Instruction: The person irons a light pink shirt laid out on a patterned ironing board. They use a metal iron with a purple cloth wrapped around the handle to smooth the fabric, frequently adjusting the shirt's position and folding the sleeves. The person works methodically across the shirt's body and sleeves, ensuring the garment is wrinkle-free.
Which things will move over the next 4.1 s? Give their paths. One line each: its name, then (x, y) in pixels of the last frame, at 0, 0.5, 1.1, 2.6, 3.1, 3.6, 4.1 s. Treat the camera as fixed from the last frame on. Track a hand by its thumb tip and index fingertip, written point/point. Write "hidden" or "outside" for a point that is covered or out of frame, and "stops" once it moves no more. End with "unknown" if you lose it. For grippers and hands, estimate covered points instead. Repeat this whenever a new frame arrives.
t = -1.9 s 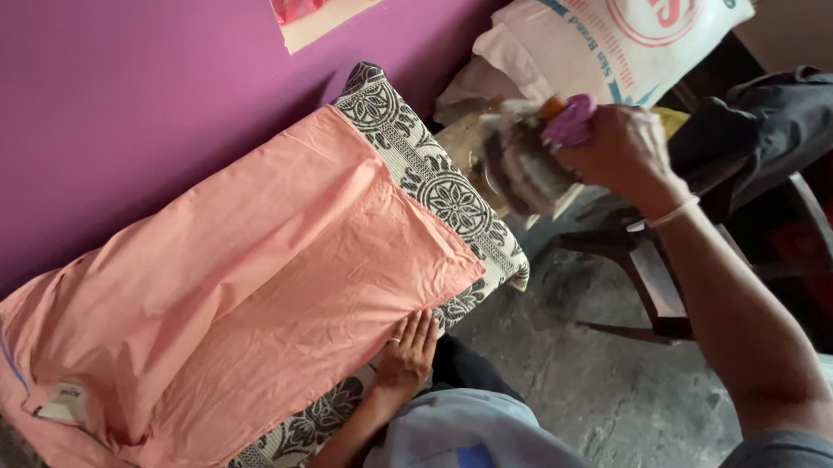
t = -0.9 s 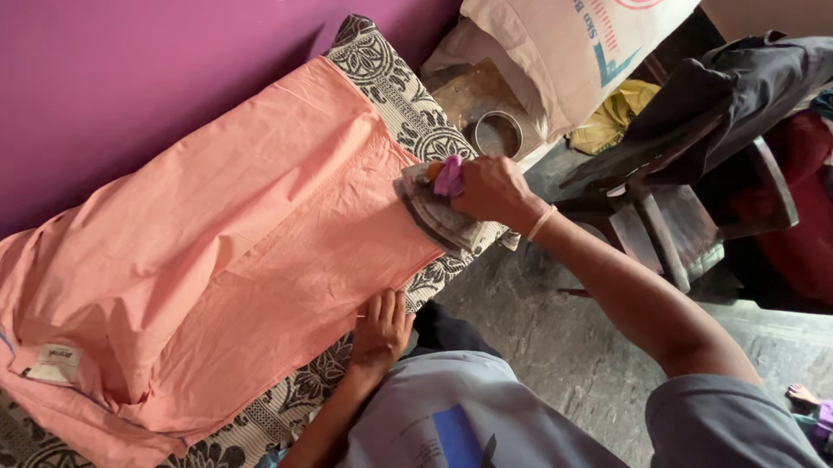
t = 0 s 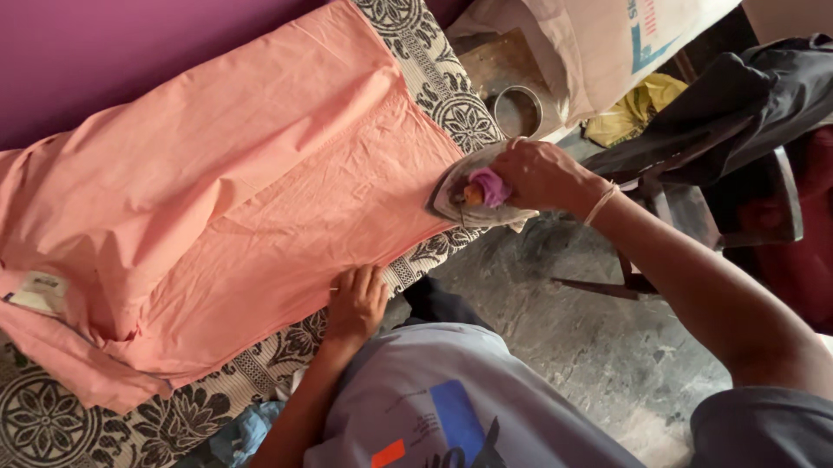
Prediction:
metal iron with purple cloth on handle: (482, 192) (465, 193) (470, 195) (443, 209) (443, 215) (418, 238) (455, 197)
left hand: (386, 286)/(378, 266) (372, 297)/(373, 272) (383, 295)/(392, 258) (349, 307)/(357, 291) stops
right hand: (502, 196)/(499, 172) (487, 201)/(470, 181) (483, 197)/(470, 184) (459, 217)/(441, 200) (458, 221)/(449, 208) (433, 245)/(422, 233) (456, 204)/(453, 186)

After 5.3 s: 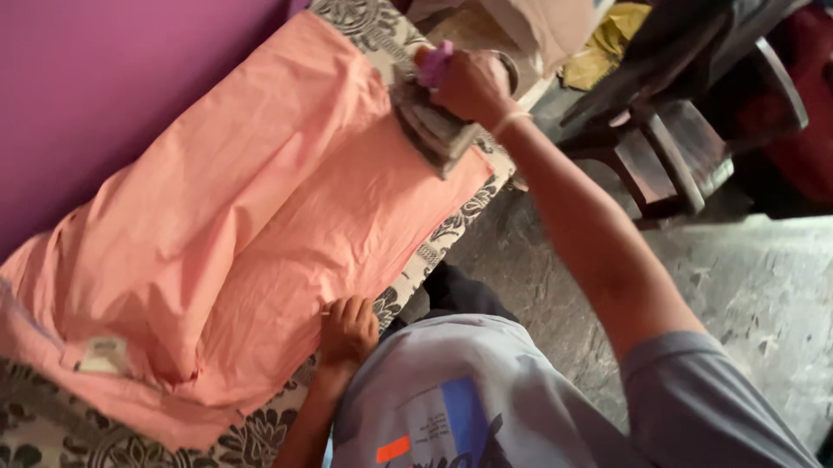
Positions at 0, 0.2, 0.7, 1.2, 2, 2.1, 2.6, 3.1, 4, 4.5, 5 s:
metal iron with purple cloth on handle: (435, 110) (415, 109) (441, 166) (422, 137) (446, 163) (435, 151) (431, 160) (434, 128) (420, 128) (390, 176) (412, 180)
left hand: (371, 311)/(369, 310) (370, 300)/(361, 317) (390, 283)/(377, 257) (387, 275)/(375, 254) (381, 292)/(350, 264) (375, 299)/(339, 272) (353, 306)/(311, 288) (349, 312)/(305, 293) (347, 314)/(299, 298) (345, 318)/(296, 300) (344, 313)/(297, 293)
right hand: (435, 90)/(452, 79) (417, 75)/(413, 68) (451, 156)/(462, 152) (420, 123)/(432, 123) (457, 146)/(469, 137) (443, 136)/(456, 130) (417, 136)/(446, 126) (422, 94)/(451, 86) (410, 95)/(440, 85) (383, 172)/(414, 159) (417, 178)/(437, 161)

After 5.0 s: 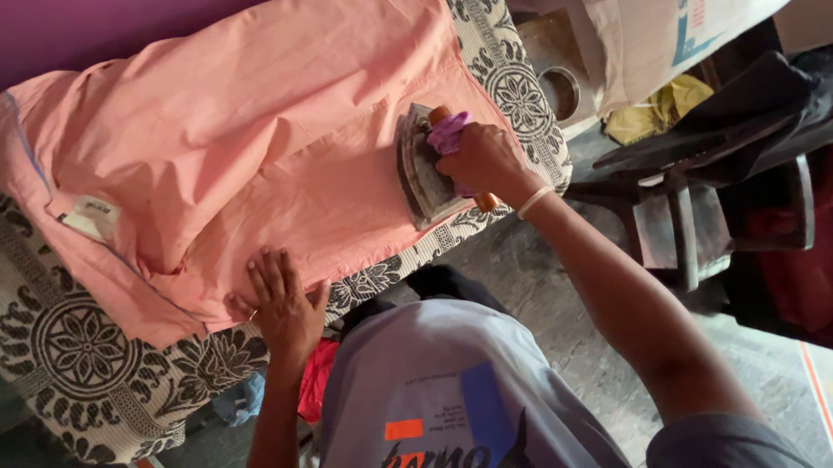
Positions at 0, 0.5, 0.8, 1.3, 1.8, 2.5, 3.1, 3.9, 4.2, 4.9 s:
metal iron with purple cloth on handle: (436, 165) (440, 158) (440, 163) (438, 154) (439, 159) (450, 199) (441, 218) (427, 219) (406, 219) (383, 227)
left hand: (327, 282)/(282, 249) (329, 282)/(282, 249) (329, 281)/(282, 247) (329, 281)/(282, 248) (332, 283)/(283, 250) (294, 281)/(242, 261) (277, 288)/(219, 272) (241, 313)/(181, 294) (245, 300)/(224, 275) (220, 310)/(210, 285)
right hand: (443, 164)/(465, 153) (449, 153)/(468, 140) (449, 158)/(467, 149) (447, 148)/(466, 138) (448, 154)/(470, 145) (468, 203)/(484, 196) (460, 227)/(465, 203) (434, 215)/(457, 216) (410, 210)/(431, 220) (389, 221)/(407, 237)

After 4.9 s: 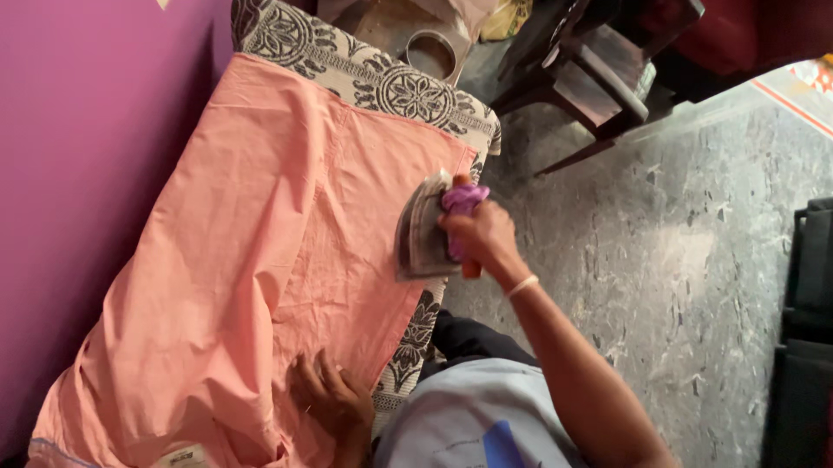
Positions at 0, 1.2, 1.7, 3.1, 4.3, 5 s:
metal iron with purple cloth on handle: (440, 227) (574, 75) outside outside stops
light pink shirt: (260, 266) (260, 266) (260, 266) (260, 266) (260, 266) (289, 233)
left hand: (340, 366)/(321, 349) (355, 330)/(339, 315) (339, 338)/(311, 338) (371, 347)/(309, 350) (479, 237)/(477, 227) (461, 221)/(458, 214)
right hand: (444, 220)/(466, 225) (558, 74)/(562, 68) (572, 32)/(587, 34) (576, 18)/(585, 5) (524, 173)/(520, 172) (525, 151)/(511, 136)

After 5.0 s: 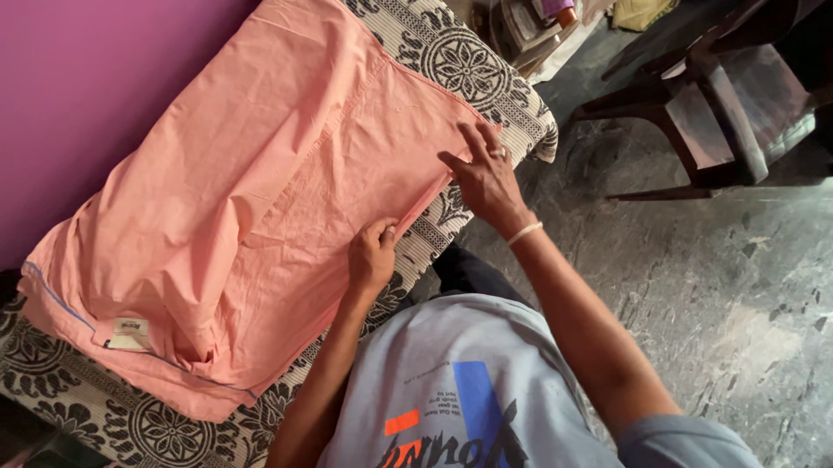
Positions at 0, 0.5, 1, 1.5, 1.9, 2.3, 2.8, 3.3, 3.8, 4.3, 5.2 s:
light pink shirt: (260, 208) (258, 205) (255, 189) (253, 190) (256, 188) (256, 184) (248, 196) (258, 193) (264, 173) (286, 138) (315, 116)
left hand: (392, 227)/(393, 221) (376, 201)/(378, 197) (368, 172)/(362, 177) (363, 181)/(358, 171) (384, 194)/(378, 165) (409, 184)/(383, 154) (402, 191)/(367, 164) (354, 228)/(336, 213) (346, 256)/(339, 253) (303, 282)/(299, 273) (300, 273)/(296, 266)
right hand: (457, 175)/(444, 159) (438, 161)/(437, 158) (437, 140)/(430, 130) (435, 141)/(422, 131) (439, 146)/(413, 123) (453, 148)/(431, 118) (459, 138)/(464, 102) (484, 138)/(491, 106) (515, 69)/(522, 58) (565, 29)/(574, 19) outside

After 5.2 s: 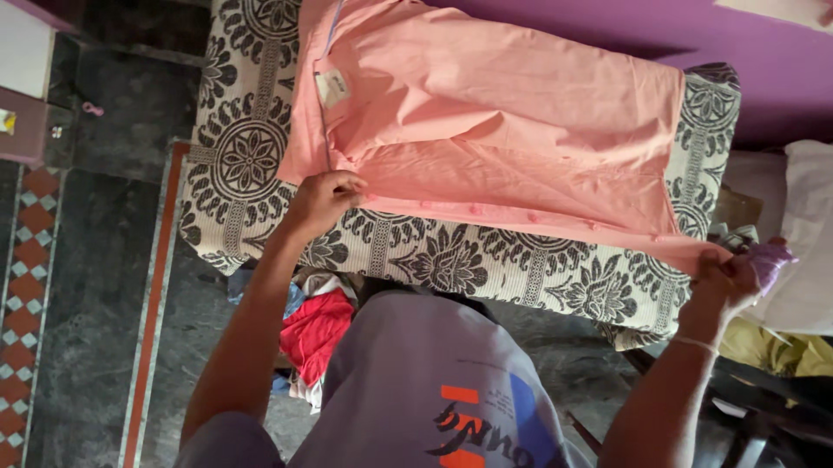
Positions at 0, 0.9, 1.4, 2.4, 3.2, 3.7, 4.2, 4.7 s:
light pink shirt: (488, 127) (487, 133) (486, 143) (489, 147) (484, 143) (487, 137) (487, 137) (505, 132)
left hand: (360, 197)/(361, 190) (349, 195)/(346, 191) (340, 221)/(340, 218) (365, 220)/(366, 224) (368, 223)/(361, 223) (394, 230)/(360, 202) (384, 213)/(324, 201) (345, 193)/(341, 201)
right hand: (707, 254)/(714, 261) (695, 282)/(706, 276) (679, 311)/(682, 302) (437, 230)/(441, 208) (430, 265)/(417, 227) (429, 269)/(419, 227) (438, 276)/(425, 231) (440, 275)/(429, 227)

